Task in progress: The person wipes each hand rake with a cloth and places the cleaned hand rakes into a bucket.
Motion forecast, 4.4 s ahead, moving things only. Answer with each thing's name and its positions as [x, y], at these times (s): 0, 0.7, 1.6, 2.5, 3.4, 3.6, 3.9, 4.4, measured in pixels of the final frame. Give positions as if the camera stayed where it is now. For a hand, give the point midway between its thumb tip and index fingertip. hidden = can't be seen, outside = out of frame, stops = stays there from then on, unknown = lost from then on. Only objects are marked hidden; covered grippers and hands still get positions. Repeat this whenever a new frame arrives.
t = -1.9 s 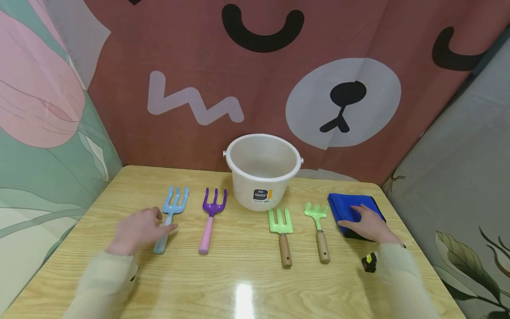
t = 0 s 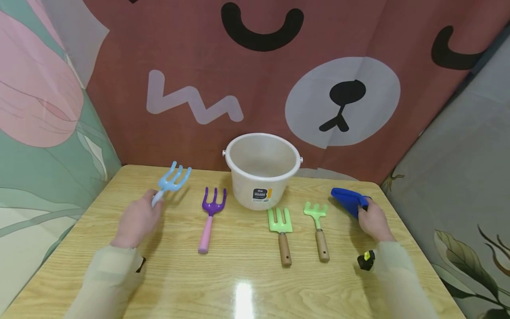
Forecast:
light blue hand rake: [163, 192] [166, 176] [192, 162] [235, 163] [257, 173] [256, 175] [247, 182] [248, 186]
blue cloth with black trim: [351, 201] [356, 196] [347, 174] [327, 155] [287, 157] [281, 159] [273, 166] [273, 167]
left hand: [161, 198] [162, 189] [187, 175] [228, 179] [250, 184] [251, 184] stops
right hand: [364, 202] [368, 189] [363, 166] [343, 149] [285, 168] [274, 174] [262, 183] [261, 184]

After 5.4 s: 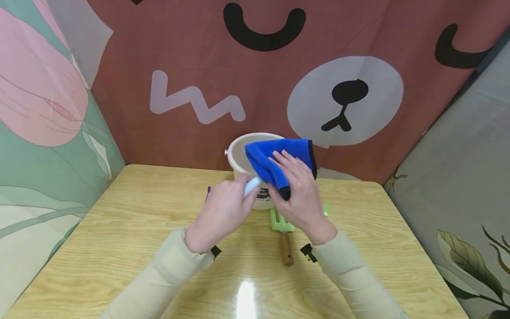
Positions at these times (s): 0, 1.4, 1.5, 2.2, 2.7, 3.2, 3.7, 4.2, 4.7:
blue cloth with black trim: [279, 160] [270, 168] [273, 165] [277, 165] [274, 170] [280, 163] [285, 163] [329, 153] [328, 152]
right hand: [271, 171] [267, 176] [270, 174] [274, 171] [271, 180] [278, 169] [297, 170] [344, 147] [344, 140]

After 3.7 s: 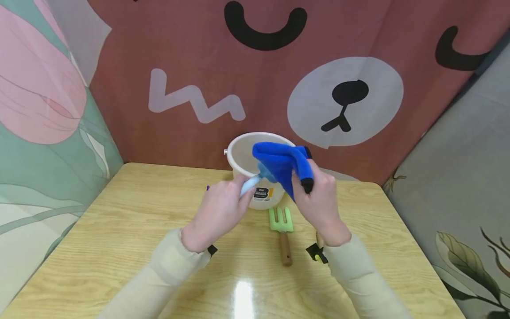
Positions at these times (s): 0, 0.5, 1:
blue cloth with black trim: [285, 163] [329, 153] [328, 152]
right hand: [297, 170] [344, 148] [344, 141]

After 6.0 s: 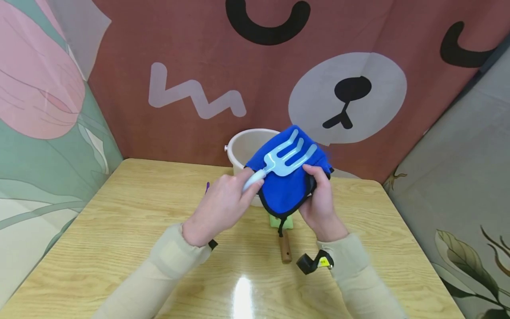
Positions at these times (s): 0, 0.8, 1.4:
blue cloth with black trim: [288, 175] [276, 179] [288, 175]
right hand: [307, 158] [293, 163] [304, 158]

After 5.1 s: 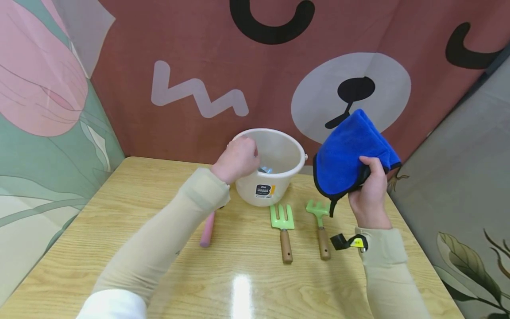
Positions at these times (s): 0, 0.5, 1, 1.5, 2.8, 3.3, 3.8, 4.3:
light blue hand rake: [263, 169] hidden hidden hidden [251, 162] stops
left hand: [252, 159] [257, 160] [256, 166] [258, 166] [221, 130] [216, 162] [215, 200] [213, 226]
right hand: [367, 149] [366, 150] [368, 150] [373, 153] [370, 152] [374, 154] [372, 157] [371, 159]

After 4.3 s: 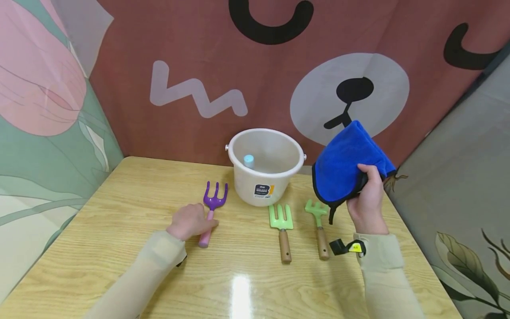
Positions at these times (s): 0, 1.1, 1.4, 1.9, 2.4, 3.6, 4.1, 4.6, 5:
blue cloth with black trim: [348, 163] [349, 164] [349, 164] [349, 163] [347, 162] [340, 145] [318, 145] [290, 146] [283, 152]
purple hand rake with pink handle: [211, 212] [202, 192] [199, 185] [195, 171] [194, 157] [240, 153] [258, 159] [261, 161] [261, 163]
left hand: [212, 226] [198, 201] [195, 195] [189, 184] [189, 173] [232, 170] [247, 175] [253, 174] [255, 174]
right hand: [370, 159] [369, 160] [368, 159] [367, 159] [368, 158] [358, 137] [328, 135] [287, 155] [277, 158]

